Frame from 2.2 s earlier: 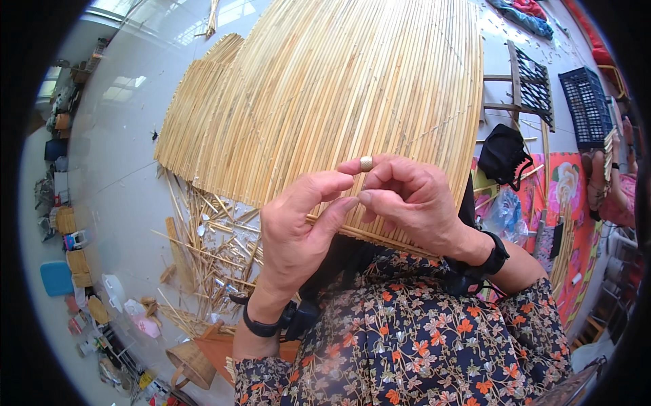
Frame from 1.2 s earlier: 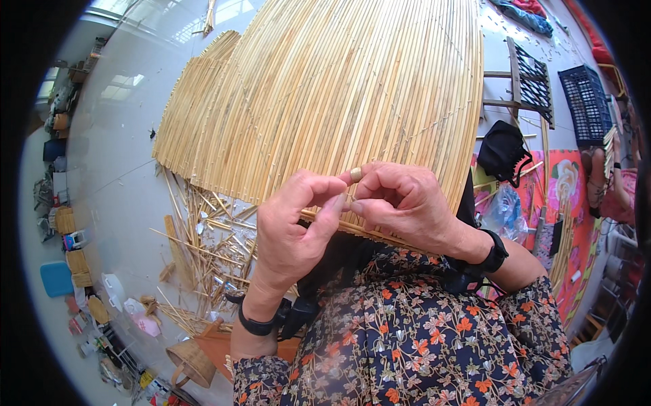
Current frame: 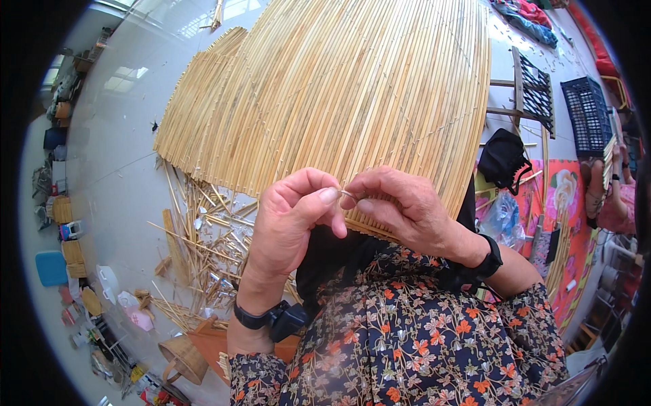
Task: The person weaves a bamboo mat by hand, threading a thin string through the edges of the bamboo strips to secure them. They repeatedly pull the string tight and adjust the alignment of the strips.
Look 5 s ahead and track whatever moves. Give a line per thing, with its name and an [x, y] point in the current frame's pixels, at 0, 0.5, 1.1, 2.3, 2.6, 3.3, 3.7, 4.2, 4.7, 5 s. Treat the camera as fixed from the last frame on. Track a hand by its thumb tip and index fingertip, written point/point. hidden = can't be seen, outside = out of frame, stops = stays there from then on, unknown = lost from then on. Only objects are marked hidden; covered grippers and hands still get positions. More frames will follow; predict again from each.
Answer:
bamboo mat with edge rods: [356, 105] [356, 105] [356, 105] [342, 118] [341, 125] stops
needle with thin string: [348, 194] [350, 189] [360, 204] [384, 205] [366, 180] [389, 196] [397, 205] [401, 211] [398, 211] [389, 212]
left hand: [328, 187]/[335, 189] [327, 190]/[329, 190] [332, 214]/[333, 212] [339, 220]/[342, 209] [342, 216]/[349, 206] [337, 210]/[342, 195] stops
right hand: [359, 206]/[353, 191] [367, 197]/[370, 191] [370, 192]/[381, 189] [374, 173]/[383, 181] [374, 176]/[372, 174] [406, 197]/[416, 189] [423, 196]/[421, 196] [421, 204]/[424, 200] [420, 201]/[424, 198] [424, 194]/[422, 195]

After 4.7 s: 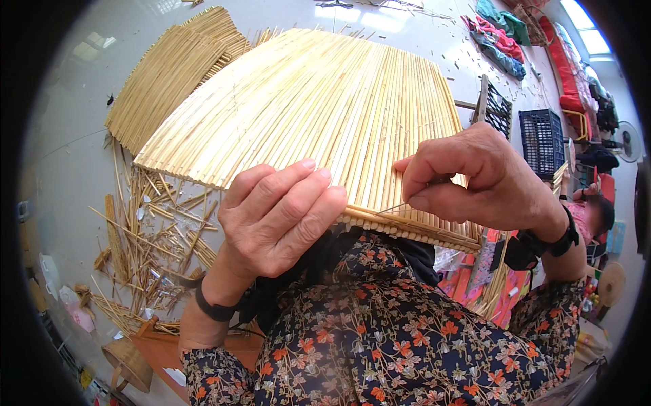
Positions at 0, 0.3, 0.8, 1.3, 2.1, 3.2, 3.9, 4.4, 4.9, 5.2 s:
bamboo mat with edge rods: [323, 120] [322, 122] [332, 98] [355, 111] [326, 106] [325, 127] [321, 139] [324, 135] [327, 137] [329, 138]
needle with thin string: [393, 208] [389, 207] [413, 117] [405, 77] [369, 89] [367, 113] [366, 132] [377, 124] [377, 124] [368, 127]
left hand: [327, 207]/[335, 190] [326, 205]/[337, 186] [351, 145]/[360, 108] [355, 102]/[352, 73] [341, 116]/[335, 85] [335, 137]/[332, 107] [329, 152]/[328, 122] [326, 146]/[328, 118] stops
right hand: [415, 200]/[420, 197] [425, 192]/[424, 193] [421, 101]/[425, 115] [408, 61]/[409, 73] [385, 86]/[375, 89] [392, 110]/[379, 107] [381, 124]/[376, 127] [380, 119]/[381, 120] [381, 115]/[382, 118] [372, 123]/[374, 123]

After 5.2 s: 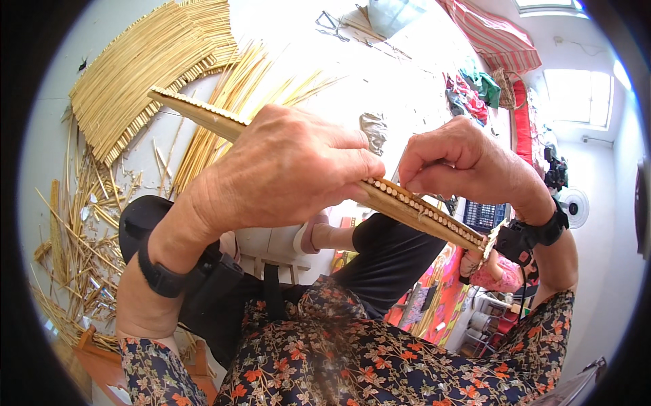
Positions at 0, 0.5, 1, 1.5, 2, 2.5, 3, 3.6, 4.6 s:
bamboo mat with edge rods: [341, 183] [343, 180] [352, 155] [422, 211] [413, 207] [415, 202] [414, 199] [415, 202] [436, 191]
needle with thin string: [403, 187] hidden hidden hidden [404, 250] [396, 241] [397, 242] [401, 258] [425, 223]
left hand: [355, 192]/[368, 167] [353, 188]/[365, 165] [352, 144]/[362, 119] [402, 253]/[427, 238] [385, 266]/[410, 252] [391, 260]/[409, 244] [386, 262]/[404, 245] [387, 261]/[406, 244] [411, 218]/[434, 200]
right hand: [410, 185]/[407, 184] [391, 223]/[368, 143] [474, 201]/[477, 173] [413, 267]/[414, 242] [388, 266]/[395, 243] [386, 259]/[388, 246] [389, 258]/[394, 246] [398, 263]/[403, 258] [441, 235]/[440, 231]

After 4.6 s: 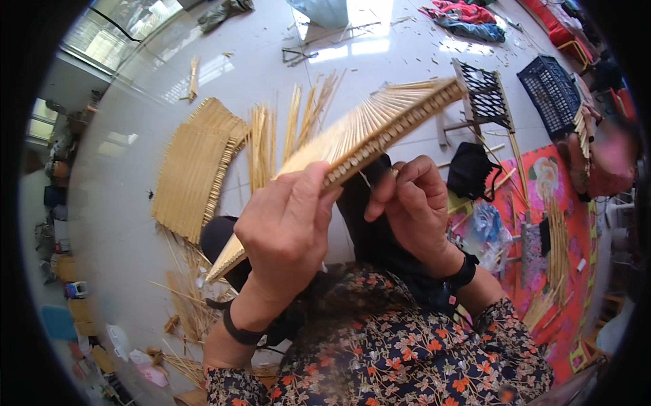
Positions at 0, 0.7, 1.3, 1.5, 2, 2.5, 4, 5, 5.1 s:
bamboo mat with edge rods: [331, 147] [317, 107] [320, 107] [320, 107] [319, 108] [317, 116] [317, 124] stops
needle with thin string: [368, 181] [329, 104] [315, 117] [313, 115] [313, 117] [318, 121] [324, 132] stops
left hand: [327, 188]/[320, 160] [290, 123]/[283, 108] [289, 126]/[284, 109] [289, 128]/[283, 110] [290, 130]/[285, 111] [296, 139]/[289, 118] [300, 147]/[292, 123] stops
right hand: [406, 182]/[402, 178] [351, 109]/[355, 101] [324, 125]/[325, 118] [324, 127]/[322, 117] [323, 124]/[319, 114] [331, 127]/[329, 123] [336, 137]/[327, 130] stops

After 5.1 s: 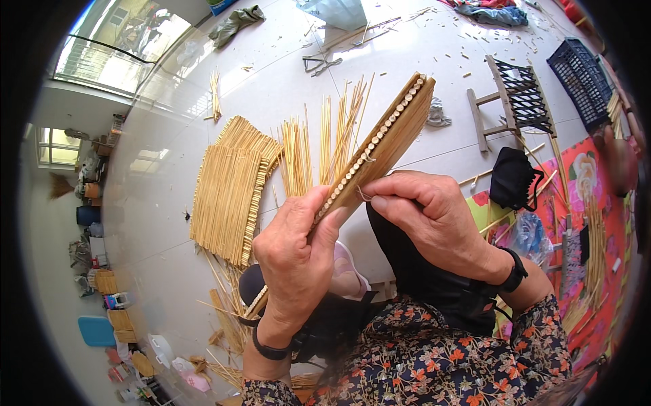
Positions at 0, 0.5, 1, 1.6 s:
bamboo mat with edge rods: [353, 185] [353, 200] [371, 237] [372, 231]
needle with thin string: [363, 195] [381, 222] hidden hidden
left hand: [337, 210]/[325, 186] [359, 240]/[349, 216] [382, 313]/[378, 294] [385, 304]/[388, 285]
right hand: [377, 201]/[368, 192] [389, 227]/[381, 218] [427, 305]/[415, 299] [450, 292]/[439, 287]

